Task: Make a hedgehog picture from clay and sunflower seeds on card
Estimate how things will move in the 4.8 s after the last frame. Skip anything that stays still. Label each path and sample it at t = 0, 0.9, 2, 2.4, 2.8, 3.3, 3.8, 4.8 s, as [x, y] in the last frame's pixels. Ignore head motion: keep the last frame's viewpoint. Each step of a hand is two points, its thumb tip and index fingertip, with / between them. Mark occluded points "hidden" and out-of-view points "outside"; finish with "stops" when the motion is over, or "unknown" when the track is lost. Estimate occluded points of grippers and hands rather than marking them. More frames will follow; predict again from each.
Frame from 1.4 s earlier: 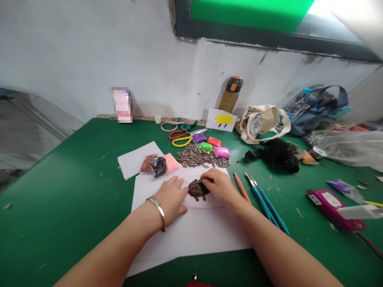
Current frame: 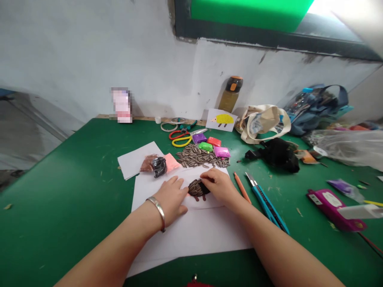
right hand: [205, 179]/[199, 179] [211, 171]/[203, 167] [208, 180]/[203, 179] [209, 182]/[203, 184] [208, 181]/[203, 184] [207, 181]/[202, 183] [207, 182]/[202, 185] [204, 183]/[202, 189]

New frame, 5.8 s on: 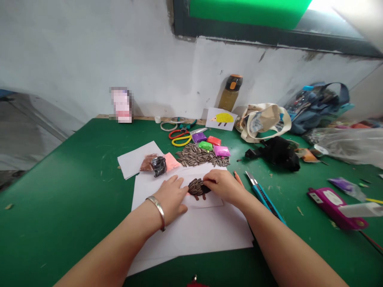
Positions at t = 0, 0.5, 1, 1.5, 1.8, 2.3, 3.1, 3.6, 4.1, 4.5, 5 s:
striped sunflower seed: hidden hidden hidden [214, 163] [213, 163] [207, 178] [203, 182] [201, 182] stops
left hand: [186, 207]/[187, 198] [186, 207]/[186, 198] [185, 207]/[186, 198] [186, 207]/[186, 197] [185, 207]/[185, 197] [186, 207]/[187, 197] [183, 197]/[184, 191] [182, 196]/[179, 197] [185, 189]/[182, 191] [194, 192]/[188, 187] [200, 192]/[196, 179]
right hand: [207, 181]/[204, 185] [206, 181]/[203, 186] [205, 181]/[203, 185] [217, 164]/[213, 165] [217, 164]/[213, 164] [212, 177]/[208, 177] [207, 183]/[203, 186] [205, 183]/[202, 185] stops

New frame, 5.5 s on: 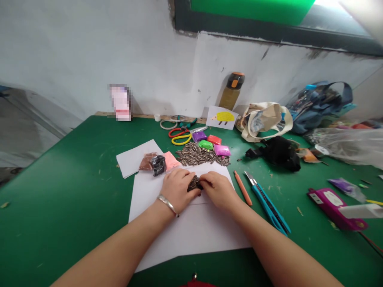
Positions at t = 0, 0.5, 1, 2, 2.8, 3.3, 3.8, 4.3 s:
left hand: [199, 190]/[196, 180] [200, 190]/[196, 180] [200, 190]/[196, 179] [199, 189]/[197, 179] [183, 172]/[187, 172] [186, 175]/[191, 176] [186, 176]/[190, 177] [190, 190]/[190, 189]
right hand: [203, 181]/[200, 185] [202, 182]/[199, 185] [204, 183]/[201, 185] [202, 182]/[200, 188] [197, 163]/[194, 165] [197, 167]/[195, 167] [210, 178]/[204, 178] [208, 185]/[202, 186]

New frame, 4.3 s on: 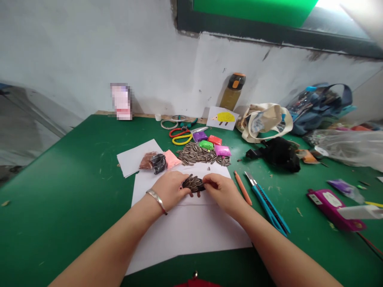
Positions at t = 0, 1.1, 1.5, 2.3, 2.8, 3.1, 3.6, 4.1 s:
striped sunflower seed: hidden hidden hidden hidden hidden [190, 173] [201, 173] [203, 186]
left hand: [191, 189]/[191, 188] [193, 191]/[191, 187] [193, 191]/[190, 187] [185, 180]/[186, 183] [183, 177]/[182, 185] [183, 178]/[183, 184] [192, 185]/[187, 187] [192, 194]/[191, 187]
right hand: [209, 185]/[203, 186] [205, 186]/[201, 190] [204, 186]/[202, 192] [200, 172]/[197, 178] [193, 171]/[192, 176] [194, 171]/[191, 176] [207, 173]/[204, 176] [208, 189]/[205, 191]

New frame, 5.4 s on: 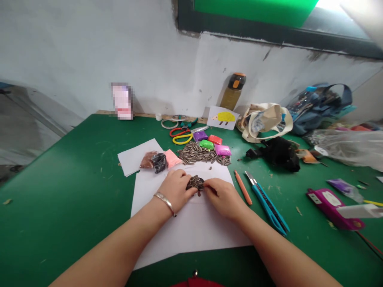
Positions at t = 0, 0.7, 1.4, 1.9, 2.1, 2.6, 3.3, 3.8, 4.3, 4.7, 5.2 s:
striped sunflower seed: hidden hidden hidden hidden hidden hidden hidden hidden [212, 159] [207, 175] [206, 176]
left hand: [197, 189]/[192, 185] [197, 189]/[194, 183] [199, 190]/[194, 183] [198, 188]/[194, 182] [198, 189]/[194, 182] [200, 190]/[194, 181] [198, 184]/[194, 180] [185, 172]/[187, 176] [192, 168]/[194, 170] [197, 171]/[201, 176] [195, 174]/[198, 183]
right hand: [208, 189]/[203, 191] [206, 189]/[203, 193] [209, 185]/[205, 188] [206, 186]/[205, 191] [206, 185]/[205, 192] [208, 184]/[205, 188] [216, 170]/[210, 170] [215, 164]/[211, 165] [216, 159]/[211, 159] [211, 171]/[206, 175] [212, 176]/[205, 175]

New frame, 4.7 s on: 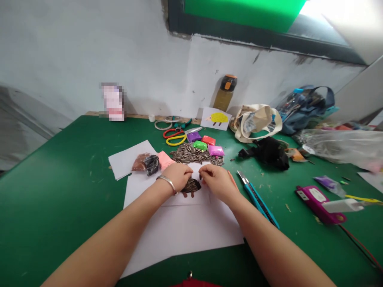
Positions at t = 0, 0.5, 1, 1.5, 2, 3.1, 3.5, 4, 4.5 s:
left hand: [190, 173]/[194, 178] [188, 176]/[191, 184] [188, 182]/[191, 192] [189, 181]/[191, 191] [189, 181]/[191, 191] [188, 183]/[190, 193] [188, 183]/[191, 192] [188, 183]/[192, 191] [186, 187]/[194, 194]
right hand: [204, 173]/[199, 176] [205, 178]/[198, 177] [204, 179]/[197, 181] [202, 179]/[195, 180] [200, 181]/[196, 183] [201, 180]/[197, 185] [199, 180]/[197, 186] [198, 179]/[197, 186] [201, 179]/[197, 182]

